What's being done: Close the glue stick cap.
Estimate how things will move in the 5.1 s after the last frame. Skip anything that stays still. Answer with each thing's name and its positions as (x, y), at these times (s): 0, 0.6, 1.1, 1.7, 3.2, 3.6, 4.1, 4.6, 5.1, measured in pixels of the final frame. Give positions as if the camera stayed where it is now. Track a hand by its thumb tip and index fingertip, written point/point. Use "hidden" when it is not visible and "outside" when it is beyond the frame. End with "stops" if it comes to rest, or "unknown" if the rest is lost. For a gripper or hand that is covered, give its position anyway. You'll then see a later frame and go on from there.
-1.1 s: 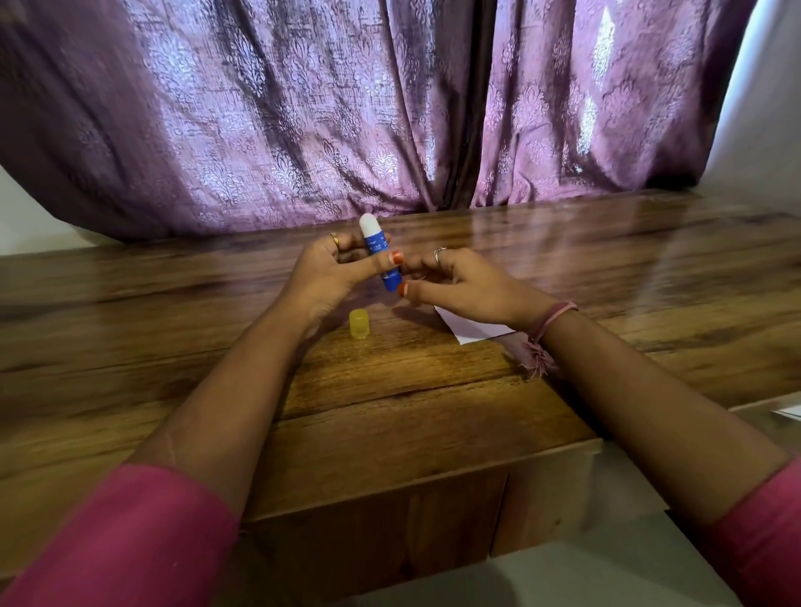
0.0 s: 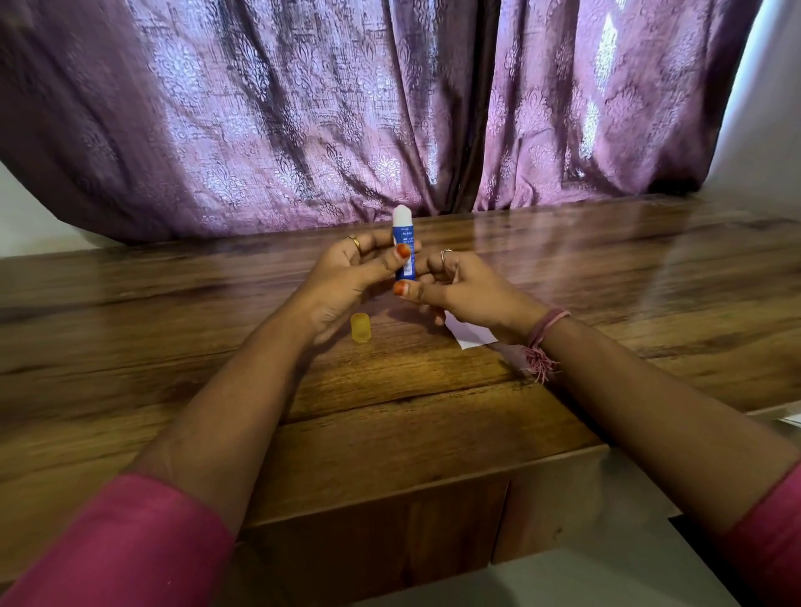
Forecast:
blue glue stick: (404, 248) (400, 249) (403, 251) (406, 251) (408, 250) (412, 255) (400, 265) stops
yellow glue stick cap: (360, 328) (360, 328) (360, 328) (360, 328) (360, 328) (361, 327) (357, 218) (377, 228) (385, 236)
left hand: (405, 257)/(411, 243) (397, 257)/(409, 242) (400, 255)/(409, 238) (404, 257)/(411, 239) (414, 258)/(404, 237) (362, 331)/(375, 304) (360, 231)/(358, 212) (381, 239)/(375, 215) (390, 247)/(388, 227)
right hand: (397, 290)/(396, 285) (393, 291)/(406, 290) (395, 298)/(396, 289) (401, 296)/(396, 292) (397, 293)/(403, 286) (401, 289)/(407, 293) (391, 305)/(390, 304) (392, 310)/(393, 318) (394, 305)/(390, 313)

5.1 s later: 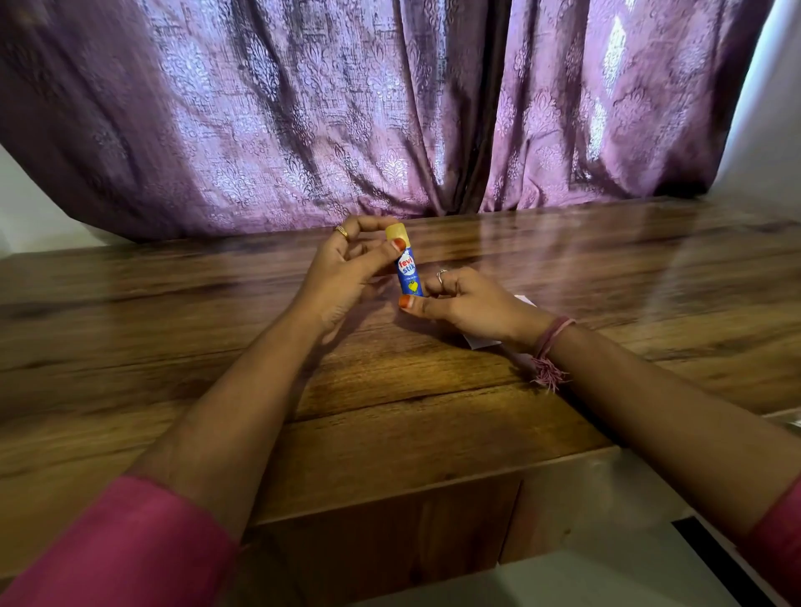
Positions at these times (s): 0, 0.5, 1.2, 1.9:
blue glue stick: (408, 270) (411, 251) (411, 254) (394, 288)
yellow glue stick cap: (397, 235) (404, 217) (403, 221) (393, 256)
left hand: (401, 246)/(399, 227) (421, 270)/(404, 205) (418, 272)/(400, 208) (398, 303)/(395, 278)
right hand: (404, 304)/(399, 312) (407, 288)/(422, 306) (410, 293)/(409, 300) (537, 311)/(513, 314)

